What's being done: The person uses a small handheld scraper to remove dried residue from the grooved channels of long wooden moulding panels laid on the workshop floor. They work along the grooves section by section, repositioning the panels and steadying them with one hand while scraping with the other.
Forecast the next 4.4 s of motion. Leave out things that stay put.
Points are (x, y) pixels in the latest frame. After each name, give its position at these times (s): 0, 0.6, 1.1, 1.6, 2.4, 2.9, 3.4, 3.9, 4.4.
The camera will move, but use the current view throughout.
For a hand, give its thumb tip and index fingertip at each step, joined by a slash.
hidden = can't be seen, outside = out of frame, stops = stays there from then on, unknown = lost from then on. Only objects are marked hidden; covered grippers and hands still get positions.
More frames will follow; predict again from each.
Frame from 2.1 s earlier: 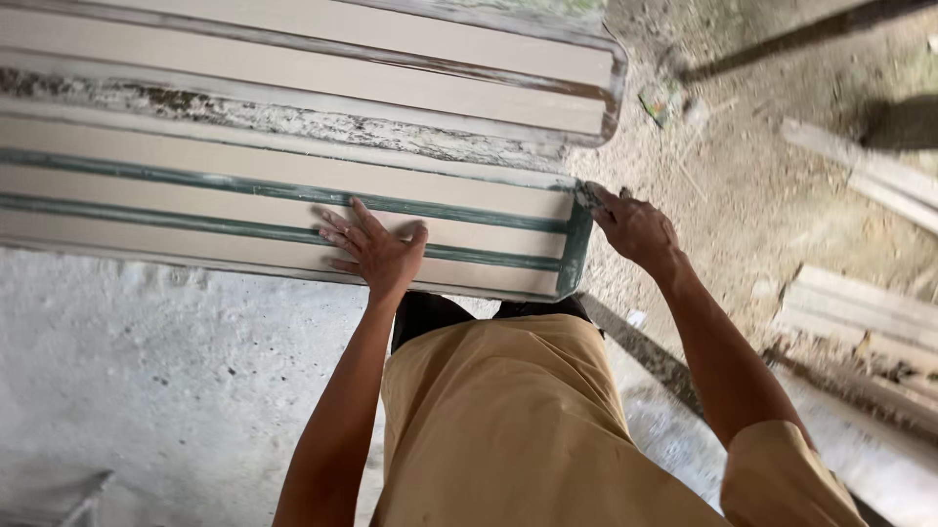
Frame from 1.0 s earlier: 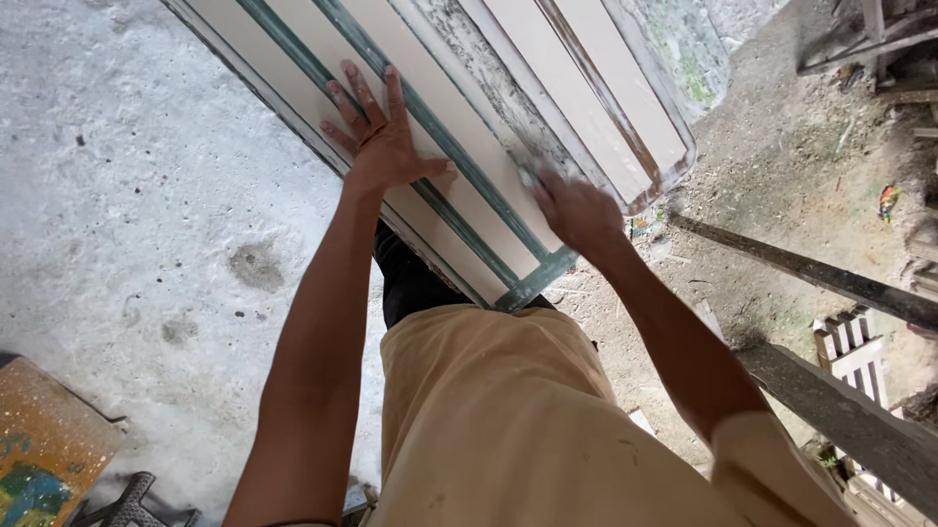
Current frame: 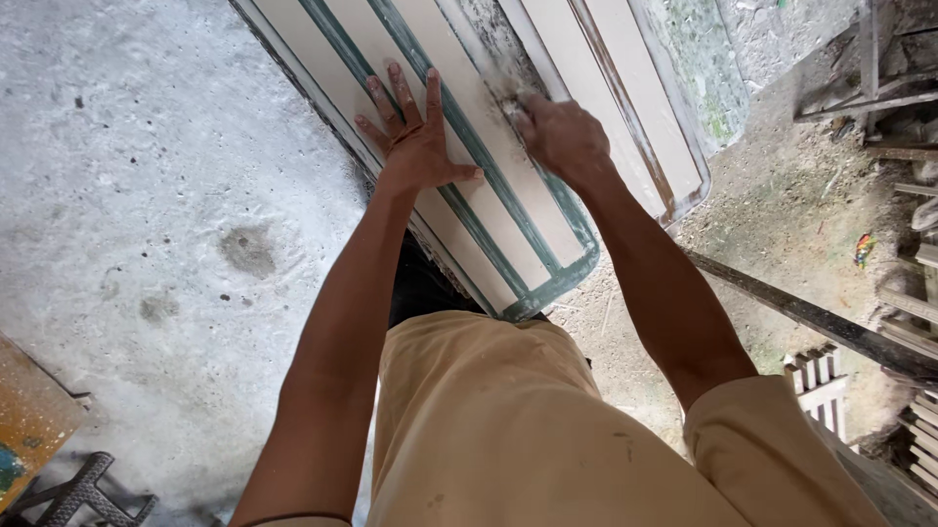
small handheld scraper: (513, 105) (478, 65) (479, 49) (472, 42) outside outside outside outside outside
left hand: (478, 180)/(428, 73) (480, 176)/(430, 70) (480, 177)/(429, 73) (482, 174)/(430, 71) (475, 163)/(436, 73) (382, 7)/outside (380, 18)/outside (380, 21)/outside (378, 10)/outside
right hand: (524, 126)/(527, 121) (487, 91)/(496, 82) (489, 65)/(494, 65) (470, 67)/(484, 58) (448, 12)/(461, 7) outside outside outside outside

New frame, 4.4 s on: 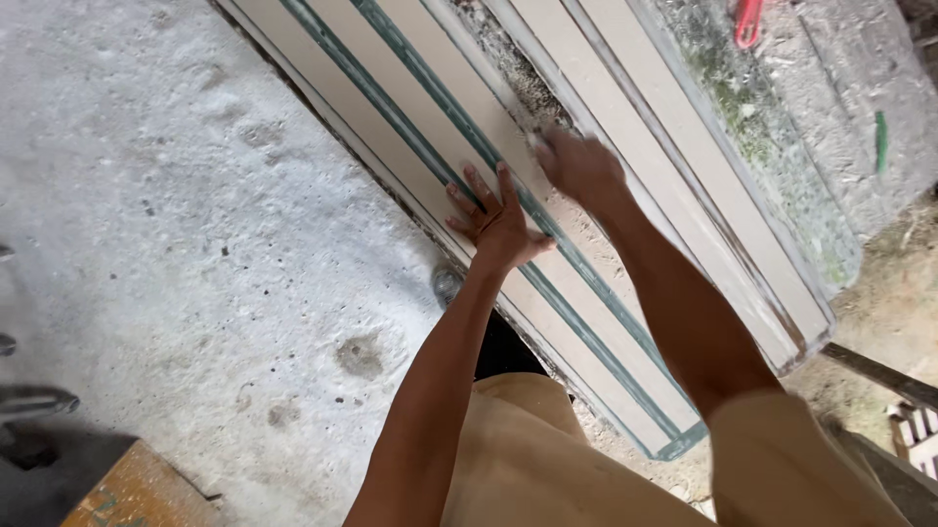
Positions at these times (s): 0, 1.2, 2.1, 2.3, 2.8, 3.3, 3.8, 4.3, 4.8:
small handheld scraper: (539, 136) (500, 70) (520, 115) (460, 31) (453, 31) (475, 74) (476, 70) (490, 84) (457, 41)
left hand: (557, 242)/(495, 164) (433, 110)/(357, 5) (428, 120)/(355, 14) (424, 117)/(356, 11) (378, 62)/outside (379, 59)/outside (379, 59)/outside (340, 14)/outside (339, 6)/outside
right hand: (544, 149)/(545, 139) (494, 86)/(506, 77) (515, 121)/(523, 113) (464, 46)/(477, 49) (457, 41)/(468, 40) (473, 85)/(487, 82) (466, 71)/(482, 71) (474, 80)/(490, 72) (449, 41)/(463, 29)

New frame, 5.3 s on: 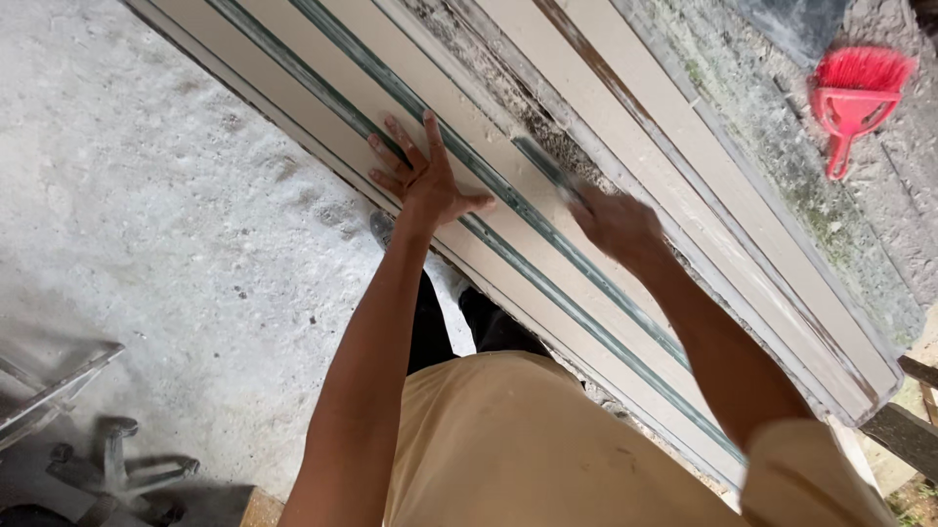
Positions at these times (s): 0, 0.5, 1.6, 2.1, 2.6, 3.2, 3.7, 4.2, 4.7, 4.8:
small handheld scraper: (570, 192) (461, 71) (609, 205) (512, 59) (676, 254) (573, 178) (546, 160) (510, 124) (452, 64) (478, 95)
left hand: (497, 204)/(424, 112) (493, 205)/(424, 112) (493, 206)/(428, 117) (494, 203)/(426, 113) (493, 205)/(426, 111) (491, 206)/(423, 114) (495, 203)/(430, 113) (472, 180)/(410, 97) (418, 119)/(325, 30) (419, 124)/(327, 32)
right hand: (569, 206)/(574, 184) (464, 81)/(475, 76) (600, 211)/(600, 201) (529, 76)/(536, 85) (674, 260)/(681, 253) (574, 192)/(576, 168) (548, 171)/(550, 153) (514, 136)/(519, 124) (457, 82)/(465, 73) (484, 112)/(491, 104)

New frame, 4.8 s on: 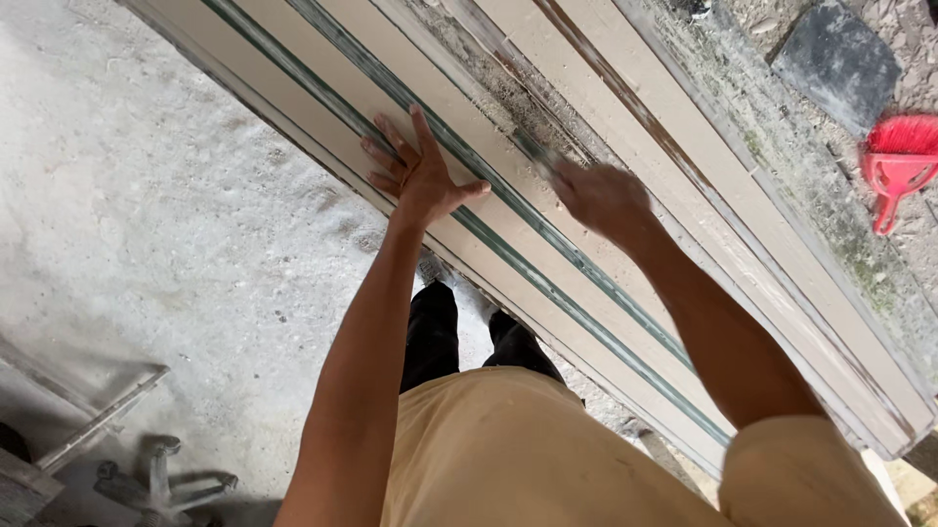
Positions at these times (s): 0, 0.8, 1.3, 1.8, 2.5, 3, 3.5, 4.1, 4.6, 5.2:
small handheld scraper: (548, 165) (552, 173) (529, 144) (460, 73) (505, 134) (429, 42) outside outside (441, 77) (434, 60)
left hand: (490, 190)/(409, 109) (491, 194)/(418, 115) (490, 195)/(424, 120) (466, 167)/(417, 95) (378, 81)/outside (330, 31)/outside outside (278, 9)/outside (279, 8)/outside outside
right hand: (556, 184)/(558, 171) (549, 179)/(552, 159) (521, 148)/(525, 128) (466, 85)/(479, 81) (492, 136)/(501, 112) (436, 60)/(446, 50) outside outside (430, 85)/(448, 78) (416, 62)/(439, 56)

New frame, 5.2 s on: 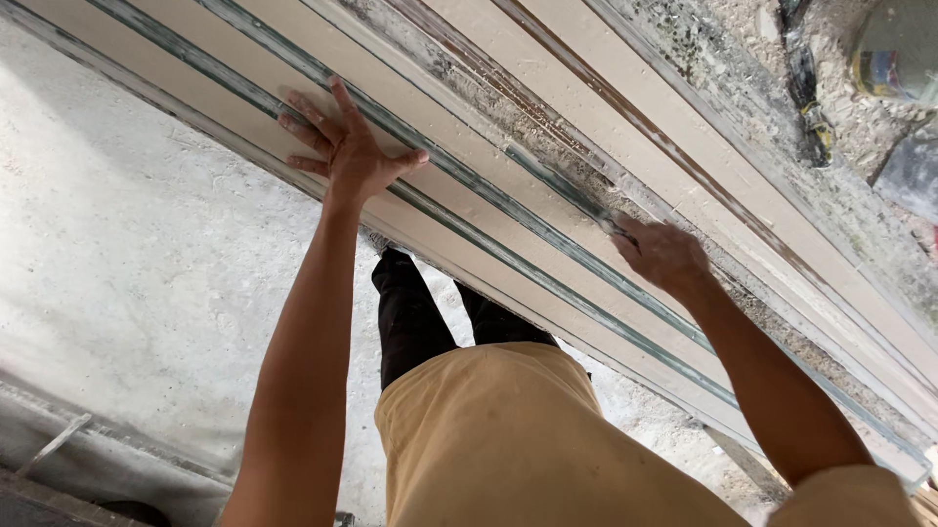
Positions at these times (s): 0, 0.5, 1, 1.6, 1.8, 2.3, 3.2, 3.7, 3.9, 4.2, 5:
small handheld scraper: (614, 225) (541, 165) (464, 91) (451, 90) (430, 72) (426, 73) (360, 4) (364, 18) outside (404, 39) outside
left hand: (427, 160)/(327, 83) (432, 161)/(330, 83) (432, 158)/(332, 80) (433, 155)/(337, 79) (422, 147)/(330, 71) (373, 115)/(260, 32) (377, 116)/(269, 39) (375, 125)/(274, 37) (375, 126)/(275, 38) (376, 126)/(282, 45) (385, 124)/(300, 51)
right hand: (606, 234)/(611, 215) (550, 180)/(552, 170) (468, 105)/(475, 92) (458, 103)/(467, 99) (445, 86)/(447, 69) (436, 92)/(440, 74) (372, 17)/(377, 6) (363, 27)/(378, 18) outside (404, 45)/(423, 39) outside

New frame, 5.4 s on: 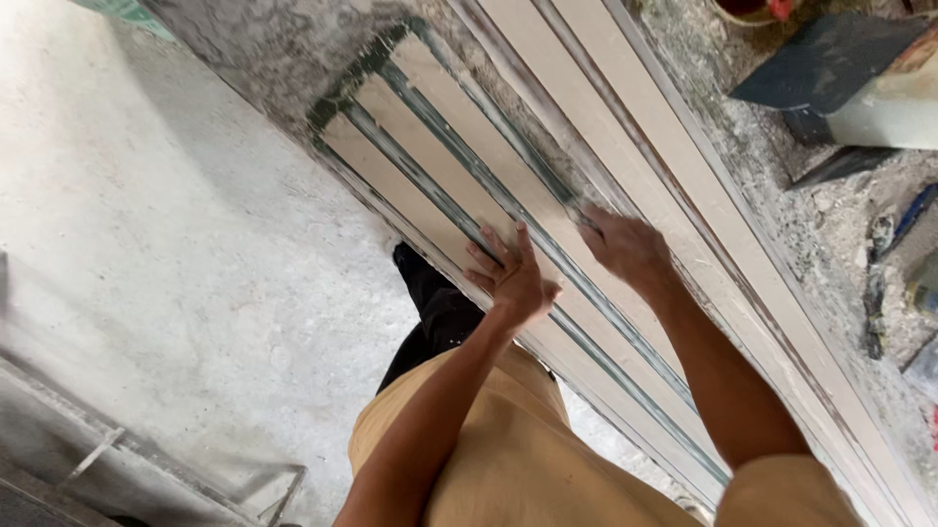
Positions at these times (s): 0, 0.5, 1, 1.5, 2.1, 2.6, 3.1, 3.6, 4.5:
small handheld scraper: (582, 214) (555, 190) (462, 80) (431, 49) (468, 99) (484, 121) (462, 92) (585, 243) (594, 188)
left hand: (562, 284)/(517, 225) (487, 162)/(453, 115) (388, 53)/(380, 47) (380, 56)/(377, 55) (382, 63)/(381, 50) (378, 67)/(376, 67) (376, 72)/(373, 71) (374, 85)/(370, 82) (382, 74)/(380, 70)
right hand: (582, 227)/(588, 209) (554, 200)/(558, 182) (468, 99)/(477, 88) (439, 65)/(448, 52) (470, 108)/(479, 98) (488, 141)/(492, 125) (467, 106)/(470, 115) (586, 250)/(596, 251) (605, 222)/(599, 194)

